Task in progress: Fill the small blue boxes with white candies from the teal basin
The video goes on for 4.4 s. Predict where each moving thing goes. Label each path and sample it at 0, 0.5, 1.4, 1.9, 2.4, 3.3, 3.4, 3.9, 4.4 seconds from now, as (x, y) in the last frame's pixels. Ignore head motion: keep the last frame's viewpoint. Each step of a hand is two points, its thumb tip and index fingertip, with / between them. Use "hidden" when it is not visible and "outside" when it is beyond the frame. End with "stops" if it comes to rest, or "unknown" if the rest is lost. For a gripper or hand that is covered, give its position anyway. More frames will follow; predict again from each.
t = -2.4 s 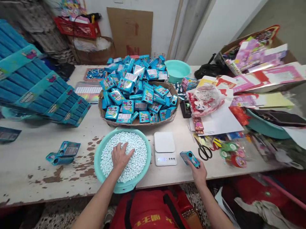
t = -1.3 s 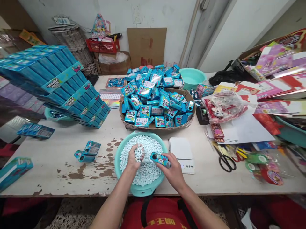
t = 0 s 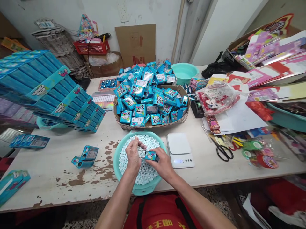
small blue candy box: (150, 156) (151, 154) (162, 157) (152, 158) (148, 157) (149, 153) (150, 154) (154, 155) (163, 153)
left hand: (138, 137)/(140, 143) (139, 137)/(141, 141) (152, 149)/(150, 149) (136, 143)/(136, 146) (136, 139)/(137, 145) (140, 136)/(139, 140) (141, 135)/(140, 140) (138, 135)/(136, 142) (135, 137)/(134, 143)
right hand: (147, 159)/(149, 151) (149, 159)/(150, 151) (160, 161)/(163, 153) (150, 161)/(152, 154) (147, 161)/(148, 154) (147, 157)/(149, 150) (148, 158)/(149, 150) (152, 159)/(154, 150) (163, 156)/(165, 148)

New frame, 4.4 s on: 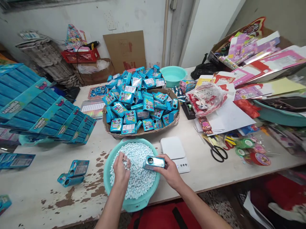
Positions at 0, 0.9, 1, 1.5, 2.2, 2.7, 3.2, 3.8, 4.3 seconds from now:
small blue candy box: (154, 163) (142, 160) (146, 160) (177, 144) (177, 144) (177, 144) (177, 144) (177, 144) (173, 145)
small blue candy box: (131, 117) (131, 117) (131, 117) (130, 115) (146, 169) (164, 189) (176, 184) (204, 165) (205, 166)
left hand: (123, 149)/(124, 155) (129, 146)/(131, 152) (124, 146)/(127, 152) (136, 119)/(126, 111) (142, 164)/(144, 160) (147, 161)/(144, 158) (124, 152)/(126, 152) (129, 151)/(130, 153) (133, 147)/(135, 152)
right hand: (154, 166)/(156, 158) (142, 165)/(141, 157) (144, 164)/(146, 156) (176, 145)/(179, 142) (160, 178)/(165, 160) (164, 191)/(167, 177) (176, 184)/(179, 175) (202, 163)/(206, 161) (172, 146)/(174, 141)

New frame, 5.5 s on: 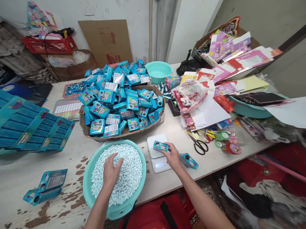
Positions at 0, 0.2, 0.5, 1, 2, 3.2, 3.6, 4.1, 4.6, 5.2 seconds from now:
small blue candy box: (161, 147) (161, 146) (161, 146) (161, 146) (145, 163) (159, 149) (161, 145) (162, 144) (159, 141) (58, 201)
small blue candy box: (189, 161) (189, 161) (189, 161) (189, 161) (189, 161) (189, 161) (189, 161) (189, 161) (189, 159) (157, 164)
left hand: (121, 158)/(119, 154) (120, 156)/(118, 153) (126, 149)/(123, 145) (155, 141)/(154, 132) (124, 151)/(130, 155) (120, 157)/(117, 153) (125, 152)/(123, 150) (152, 142)/(148, 130) (159, 146)/(158, 141) (63, 195)/(51, 199)
right hand: (161, 148)/(163, 143) (168, 150)/(172, 141) (203, 159)/(203, 154) (201, 166)/(200, 160) (145, 168)/(146, 160) (157, 153)/(161, 148) (161, 151)/(165, 140) (182, 164)/(197, 152) (187, 160)/(194, 158) (156, 161)/(159, 153)

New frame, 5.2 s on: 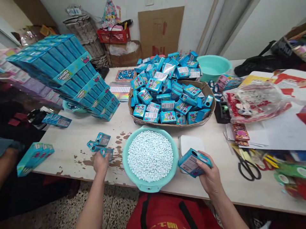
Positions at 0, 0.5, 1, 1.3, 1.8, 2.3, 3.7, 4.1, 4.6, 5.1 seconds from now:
small blue candy box: (195, 163) (174, 164) (169, 160) (163, 160) (162, 156) (158, 156) (176, 159) (164, 160) (159, 161) (158, 156)
left hand: (109, 152)/(102, 151) (152, 144)/(149, 141) unknown
right hand: (199, 159)/(199, 152) (171, 160)/(174, 155) (165, 163)/(168, 157) (160, 162)/(160, 155) (157, 160)/(159, 152) (156, 159)/(157, 150) (172, 162)/(176, 153) (162, 162)/(164, 154) (155, 162)/(157, 153) (153, 161)/(157, 150)

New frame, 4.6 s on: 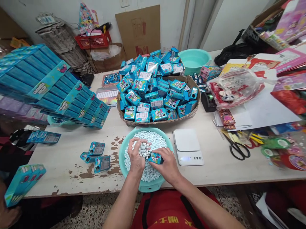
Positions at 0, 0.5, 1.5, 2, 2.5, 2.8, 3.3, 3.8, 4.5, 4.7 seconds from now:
small blue candy box: (155, 158) (153, 154) (154, 153) (178, 148) (192, 136) stops
small blue candy box: (142, 117) (142, 117) (142, 117) (142, 117) (146, 113) (144, 116) (160, 150) (178, 168) (159, 157) (155, 157)
left hand: (141, 139)/(139, 139) (143, 136)/(141, 138) (141, 134)/(144, 138) (144, 137)/(142, 135) (150, 117)/(147, 109) (146, 113)/(143, 111) (158, 140)/(154, 140) (158, 143)/(155, 141) (141, 140)/(143, 143) (143, 139)/(144, 142)
right hand: (151, 160)/(151, 151) (149, 160)/(151, 148) (151, 157)/(152, 146) (177, 150)/(179, 142) (191, 139)/(194, 131) (212, 142)/(213, 139) (162, 169)/(170, 149) (176, 174)/(177, 164) (158, 160)/(158, 153) (153, 159)/(152, 151)

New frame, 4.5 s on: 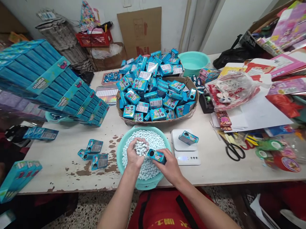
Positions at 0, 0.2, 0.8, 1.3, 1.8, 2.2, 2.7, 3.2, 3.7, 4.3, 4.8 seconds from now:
left hand: (139, 139)/(141, 142) (140, 138)/(142, 141) (142, 134)/(144, 140) (144, 136)/(145, 141) (145, 139)/(146, 142) (146, 148)/(143, 146) (141, 139)/(142, 144) (142, 137)/(143, 145) (144, 136)/(145, 141) (143, 136)/(146, 139) (147, 137)/(149, 139)
right hand: (154, 159)/(155, 152) (150, 158)/(149, 150) (150, 157)/(150, 149) (150, 158)/(152, 150) (151, 159)/(152, 151) (160, 163)/(161, 153) (158, 160)/(160, 152) (150, 160)/(151, 151) stops

